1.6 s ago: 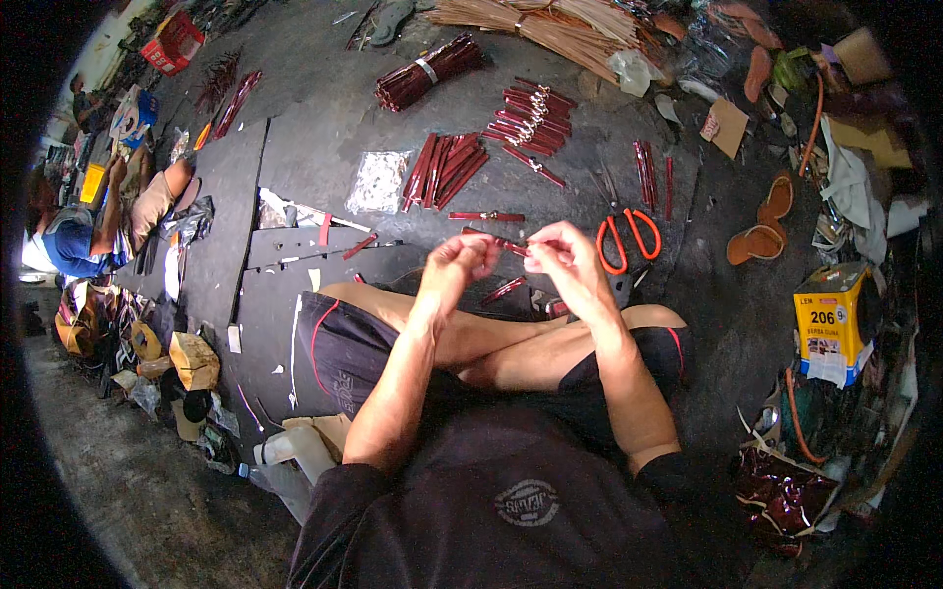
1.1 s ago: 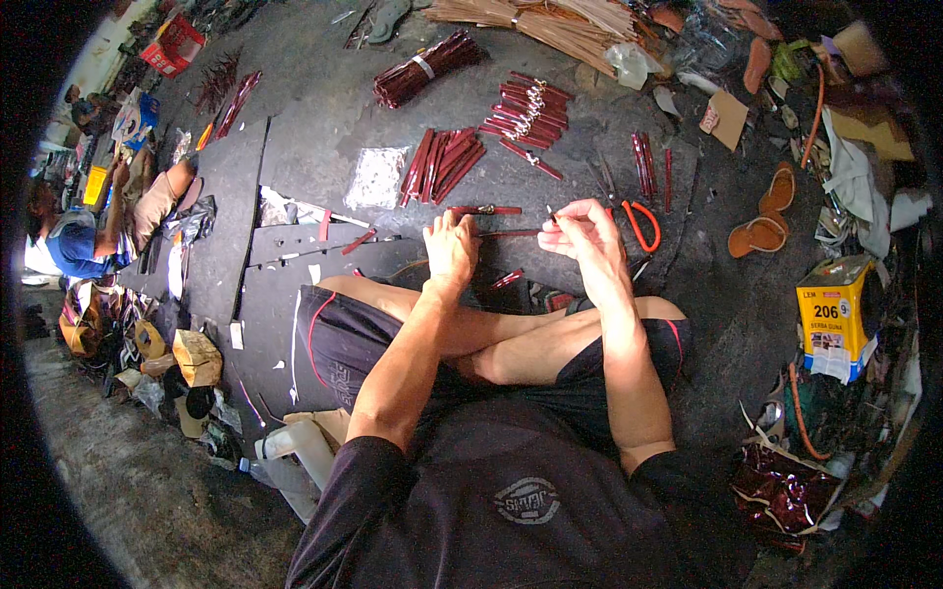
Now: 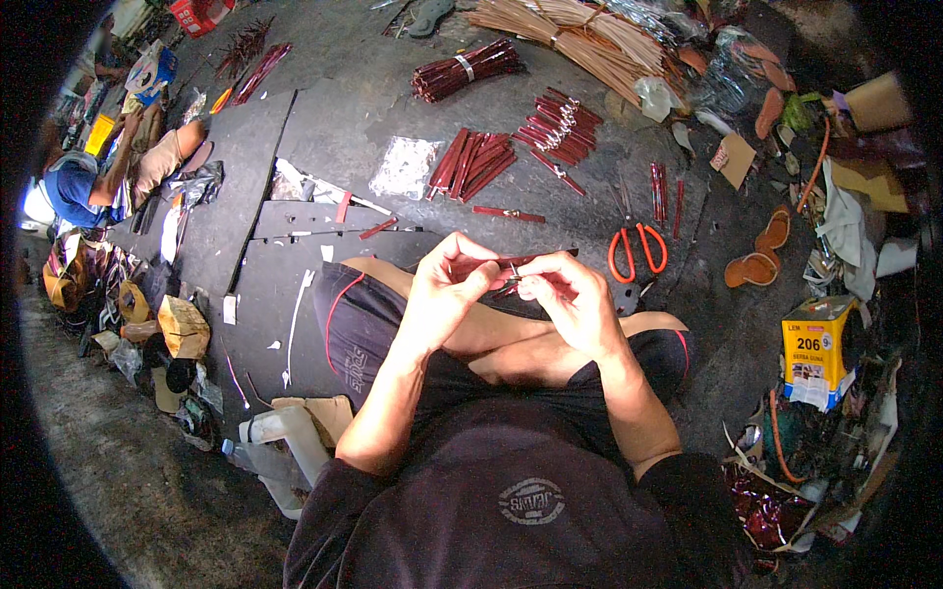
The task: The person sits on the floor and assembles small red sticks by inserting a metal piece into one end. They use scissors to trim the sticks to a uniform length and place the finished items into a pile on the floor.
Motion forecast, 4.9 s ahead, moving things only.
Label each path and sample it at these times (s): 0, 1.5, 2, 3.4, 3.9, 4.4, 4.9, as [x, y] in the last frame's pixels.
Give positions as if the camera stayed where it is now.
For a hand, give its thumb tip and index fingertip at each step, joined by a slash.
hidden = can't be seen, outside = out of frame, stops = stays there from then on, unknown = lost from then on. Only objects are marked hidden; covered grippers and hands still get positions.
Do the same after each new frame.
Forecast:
red strap with metal ornament: [508, 269] [490, 252] [509, 260] [497, 244] [500, 252] [505, 285] [508, 273]
left hand: [495, 266]/[492, 260] [489, 266]/[488, 243] [506, 273]/[503, 246] [486, 263]/[479, 234] [494, 272]/[491, 254] [497, 298]/[495, 279] [494, 279]/[493, 265]
right hand: [533, 281]/[528, 271] [506, 268]/[501, 258] [522, 271]/[522, 251] [513, 270]/[513, 250] [519, 268]/[513, 251] [519, 299]/[525, 269] [524, 284]/[529, 270]

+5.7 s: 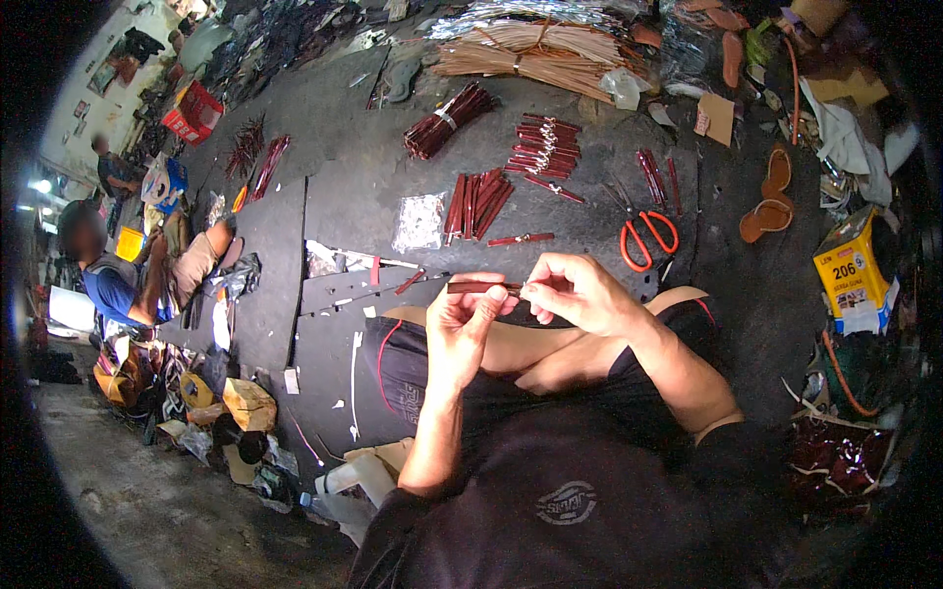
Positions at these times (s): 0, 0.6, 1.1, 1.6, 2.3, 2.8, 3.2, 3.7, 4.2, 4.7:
red strap with metal ornament: [513, 290] [511, 292] [503, 286] [498, 285] [526, 251] [500, 291] [518, 297] [524, 299] [526, 305] [532, 305]
left hand: [504, 294]/[500, 280] [501, 295]/[496, 283] [497, 287]/[490, 274] [451, 289]/[458, 279] [490, 302]/[499, 287] [444, 285]/[495, 276] [507, 303]/[504, 283] [515, 306]/[516, 292] [514, 303]/[520, 298] [522, 303]/[525, 297]
right hand: [529, 295]/[533, 298] [530, 290]/[526, 298] [516, 294]/[523, 289] [555, 275]/[543, 273] [562, 273]/[549, 269] [564, 291]/[555, 288] [553, 305]/[546, 284] [545, 312]/[542, 297] stops

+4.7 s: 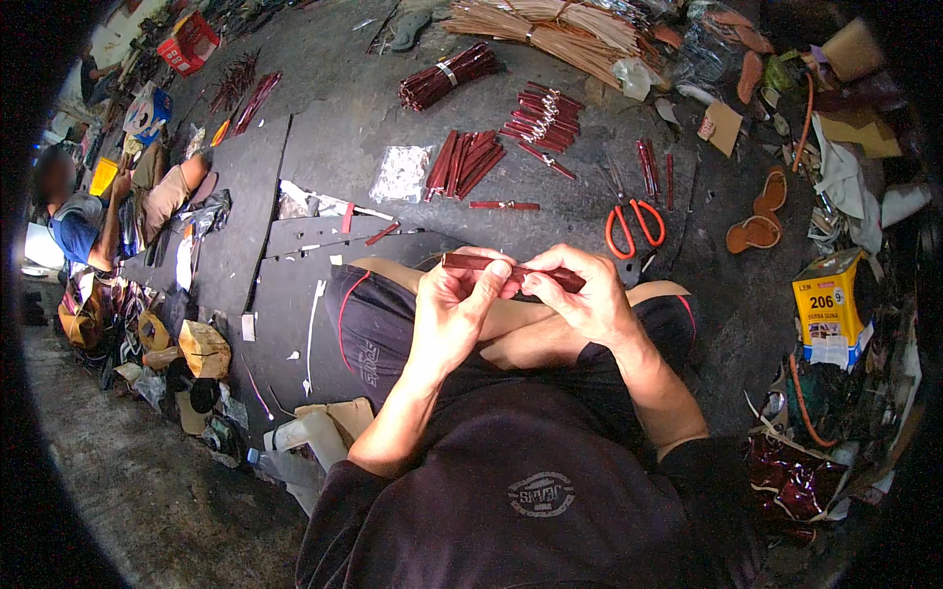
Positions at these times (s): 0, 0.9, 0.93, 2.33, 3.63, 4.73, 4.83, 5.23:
red strap with metal ornament: [516, 271] [511, 273] [511, 274] [510, 263] [493, 259] [502, 251] [506, 241] [506, 228]
left hand: [506, 267]/[510, 261] [503, 269]/[506, 266] [502, 269]/[505, 265] [505, 263]/[509, 258] [489, 259]/[488, 245] [452, 269]/[459, 246] [463, 268]/[469, 244] [465, 262]/[482, 243]
right hand: [532, 282]/[525, 272] [518, 273]/[518, 272] [517, 273]/[516, 272] [519, 277]/[523, 264] [511, 269]/[507, 248] [561, 250]/[545, 244] [547, 253]/[533, 249] [539, 251]/[523, 248]

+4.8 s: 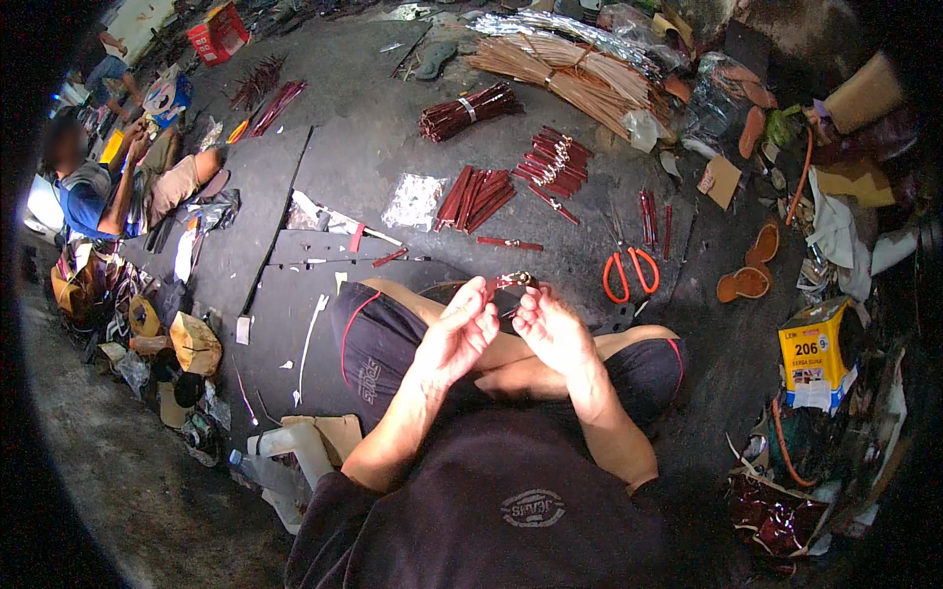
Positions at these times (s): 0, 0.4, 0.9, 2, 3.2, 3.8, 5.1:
red strap with metal ornament: [513, 278] [514, 265] [496, 278] [544, 166] [555, 187] stops
plain red strip: [667, 230] [667, 230] [667, 230] [667, 230] [667, 230] [670, 224] [497, 255]
left hand: [469, 300]/[477, 277] [471, 294]/[489, 278] [466, 272]/[459, 247] [363, 268]/[364, 262] [364, 268]/[362, 262] [427, 264]/[429, 256] [460, 240]/[463, 238]
right hand: [548, 293]/[536, 287] [541, 290]/[526, 285] [547, 285]/[543, 282] [587, 175]/[586, 171] [617, 194]/[620, 197] [661, 241]/[666, 242] [526, 278]/[524, 273]

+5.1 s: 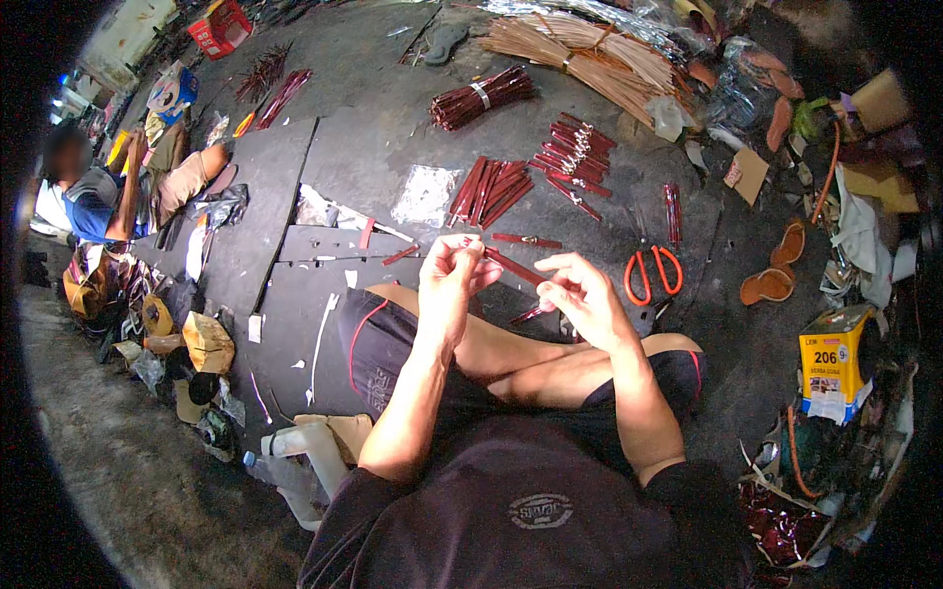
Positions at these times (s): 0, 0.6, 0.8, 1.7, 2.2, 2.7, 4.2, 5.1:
plain red strip: [511, 267] [523, 280] [511, 281] [521, 251] [526, 250] [527, 249] hidden hidden
orange-handled scissors: [648, 262] [648, 262] [648, 262] [648, 262] [648, 262] [648, 262] [644, 260] [578, 274]
left hand: [473, 244]/[476, 241] [508, 261]/[509, 263] [487, 253]/[489, 259] [471, 247]/[468, 249] [520, 288]/[514, 250] [527, 295]/[510, 252] unknown
right hand: [544, 287]/[542, 280] [525, 279]/[529, 276] [529, 298]/[528, 296] [556, 255]/[554, 254] [559, 254]/[558, 254] [561, 262]/[566, 259] [629, 263]/[645, 251] [601, 253]/[569, 306]

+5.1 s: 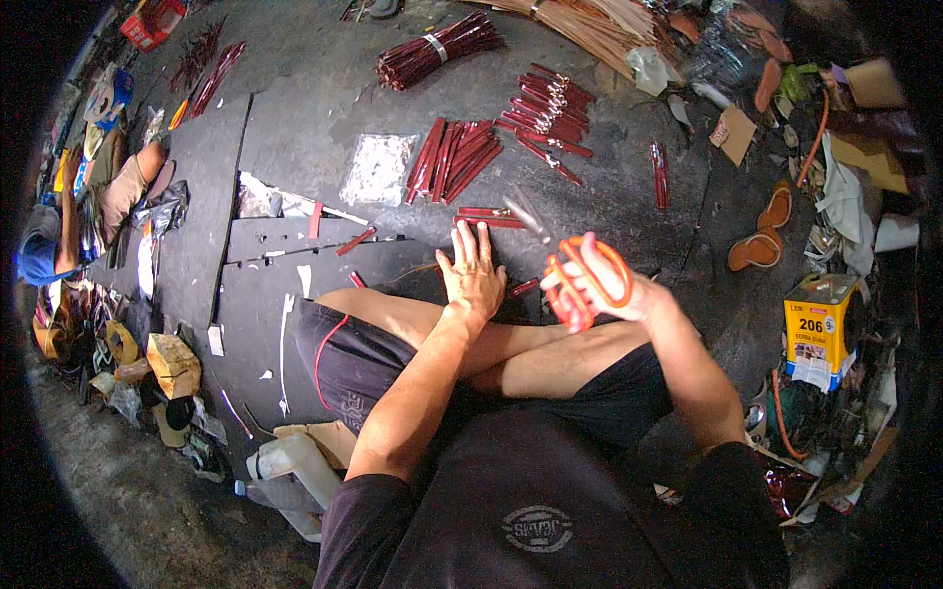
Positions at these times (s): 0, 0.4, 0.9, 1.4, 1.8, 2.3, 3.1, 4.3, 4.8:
orange-handled scissors: [567, 262] [546, 270] [542, 267] [541, 264] [542, 254] [541, 240] [530, 215] [554, 275] [549, 268]
right hand: [590, 231]/[553, 288] [571, 223]/[530, 299] [565, 224]/[529, 299] [556, 228]/[535, 299] [542, 219]/[544, 292] [536, 190]/[549, 281] [524, 160]/[545, 272] [558, 236]/[548, 310] [549, 237]/[549, 300]

